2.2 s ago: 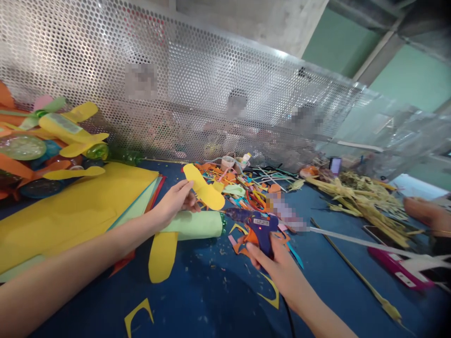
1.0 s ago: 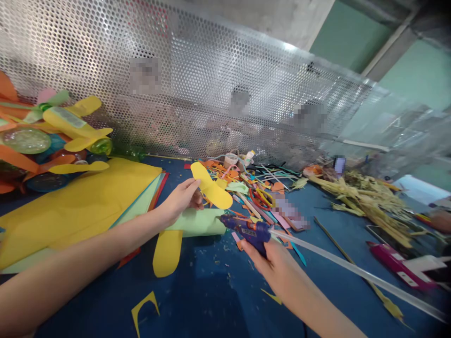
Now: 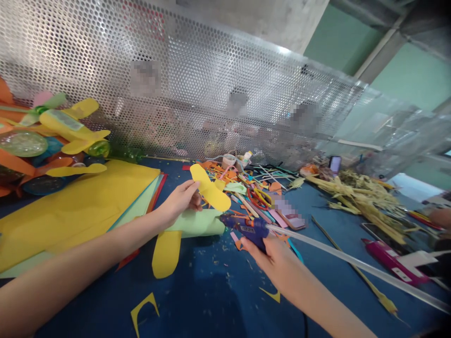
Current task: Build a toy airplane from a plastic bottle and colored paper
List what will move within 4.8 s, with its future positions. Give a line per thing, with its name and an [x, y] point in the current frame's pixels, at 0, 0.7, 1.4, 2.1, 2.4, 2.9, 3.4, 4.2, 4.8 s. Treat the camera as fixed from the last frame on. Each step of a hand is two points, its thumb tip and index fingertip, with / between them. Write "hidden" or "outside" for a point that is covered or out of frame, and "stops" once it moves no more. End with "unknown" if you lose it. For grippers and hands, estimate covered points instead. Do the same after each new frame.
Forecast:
dark blue hot glue gun: [254, 231] [265, 222] [253, 224] [255, 235] stops
yellow paper tail wing: [210, 189] [209, 188] [215, 195] [224, 206] [232, 208] [218, 220] [217, 220] [218, 222] [219, 226]
green paper-wrapped bottle with yellow wing: [194, 223] [194, 223] [194, 223] [194, 223] [194, 223] [192, 226] [192, 226] [200, 226] [203, 225]
left hand: [202, 183]/[201, 192] [201, 182]/[201, 191] [207, 185]/[202, 196] [214, 201]/[216, 197] [206, 215]/[209, 213] [207, 216]/[207, 207] [207, 216]/[209, 209] [215, 215]/[217, 212] [209, 221]/[213, 209]
right hand: [244, 242]/[253, 256] [262, 222]/[256, 240] [254, 216]/[261, 228] [229, 205]/[227, 196] [234, 203]/[230, 195] [224, 214]/[222, 210] [223, 216]/[221, 211] [230, 209]/[225, 207] [223, 218]/[222, 214]

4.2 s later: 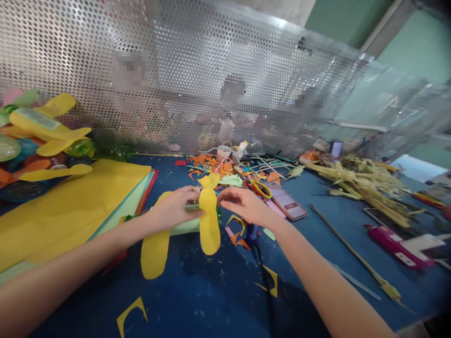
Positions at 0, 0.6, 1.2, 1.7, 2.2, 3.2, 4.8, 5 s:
yellow paper tail wing: [209, 219] [209, 222] [210, 220] [213, 193] [206, 177] [194, 171] stops
green paper-wrapped bottle with yellow wing: [183, 226] [186, 224] [175, 222] [182, 196] [182, 181] [172, 172] stops
small yellow paper sheet: [102, 189] [102, 189] [102, 189] [102, 189] [102, 189] [102, 189] [69, 210] [23, 227]
left hand: [206, 212]/[208, 208] [199, 218]/[204, 205] [138, 229]/[151, 204] [155, 208]/[162, 183] [160, 192]/[160, 179] [153, 181]/[150, 165] [90, 198]/[90, 186] [107, 176]/[113, 173]
right hand: [222, 205]/[216, 203] [214, 214]/[213, 210] [216, 216]/[221, 203] [222, 201]/[221, 183] [224, 199]/[224, 186] [217, 209]/[213, 212] [208, 220]/[207, 223] [208, 221]/[207, 223]

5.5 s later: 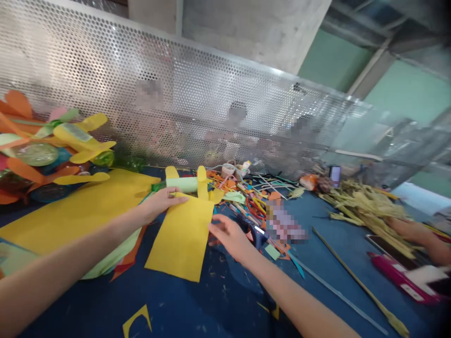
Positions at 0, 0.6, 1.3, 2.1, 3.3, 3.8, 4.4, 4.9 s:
small yellow paper sheet: [182, 236] [192, 251] [196, 244] [192, 235] [90, 219] [91, 219] [93, 220] [102, 219]
light green paper strip: [235, 197] [235, 197] [235, 197] [235, 197] [236, 188] [244, 187] [259, 178] [223, 206]
left hand: [189, 197]/[184, 197] [190, 214]/[194, 214] [189, 210]/[192, 215] [188, 204]/[183, 208] [104, 184]/[102, 184] [125, 189]/[113, 185] [125, 190]/[113, 188] [175, 188]/[174, 190]
right hand: [210, 222]/[207, 223] [214, 221]/[215, 215] [209, 236]/[215, 226] [200, 280]/[201, 279] [241, 187]/[237, 189] [252, 184]/[254, 179] [262, 179]/[263, 176] [228, 201]/[226, 195]

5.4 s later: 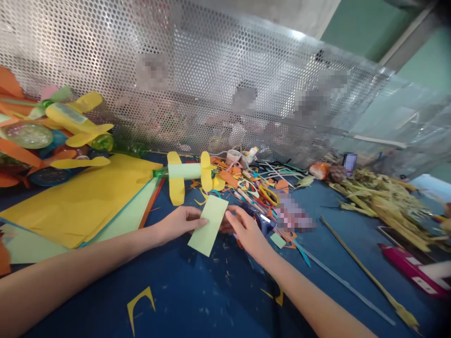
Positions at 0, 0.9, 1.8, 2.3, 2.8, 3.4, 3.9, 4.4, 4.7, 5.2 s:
light green paper strip: [209, 225] [208, 228] [203, 229] [209, 215] [210, 214] [212, 213] stops
left hand: [210, 223]/[211, 227] [207, 220]/[211, 213] [206, 215]/[206, 223] [199, 203]/[205, 202] [204, 211]/[203, 203] [206, 217]/[202, 199] [203, 214]/[203, 205] [202, 213]/[204, 208] stops
right hand: [225, 214]/[222, 213] [218, 224]/[219, 215] [222, 231]/[222, 205] [223, 225]/[218, 218] [219, 227]/[219, 222] [221, 225]/[220, 218] [222, 224]/[220, 216] [219, 227]/[219, 220] [223, 222]/[223, 222] [223, 222]/[224, 216]

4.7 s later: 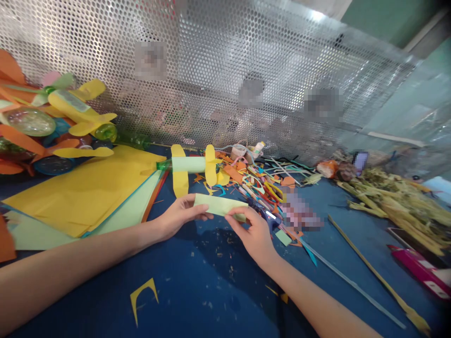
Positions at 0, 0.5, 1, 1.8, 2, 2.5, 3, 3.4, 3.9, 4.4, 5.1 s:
light green paper strip: [220, 206] [219, 204] [218, 203] [218, 202] [218, 203] [218, 203] [218, 203] [219, 202] [216, 204] [226, 214] [224, 210]
left hand: [209, 208]/[213, 203] [210, 207]/[211, 200] [213, 215]/[214, 203] [210, 208]/[212, 201] [210, 207]/[212, 202] [209, 207]/[212, 203] [209, 204]/[212, 204] [211, 209]/[213, 205] [210, 207]/[212, 204] [219, 217]/[221, 215] [217, 214]/[219, 212]

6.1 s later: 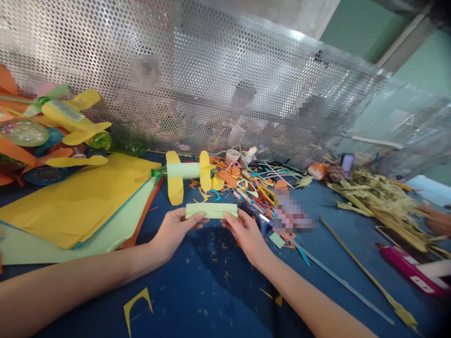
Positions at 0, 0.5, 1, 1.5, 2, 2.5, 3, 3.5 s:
light green paper strip: [211, 210] [209, 208] [210, 210] [215, 205] [214, 206] [211, 212] [215, 220] [214, 215]
left hand: [205, 214]/[207, 210] [203, 211]/[204, 208] [203, 213]/[204, 210] [201, 210]/[203, 209] [199, 207]/[202, 207] [205, 214]/[207, 210] [208, 222]/[207, 223] [206, 217]/[206, 217]
right hand: [226, 213]/[222, 210] [225, 212]/[222, 211] [223, 215]/[220, 210] [227, 211]/[224, 209] [227, 212]/[224, 211] [224, 216]/[221, 214] [212, 227]/[214, 218] [217, 220]/[215, 219]

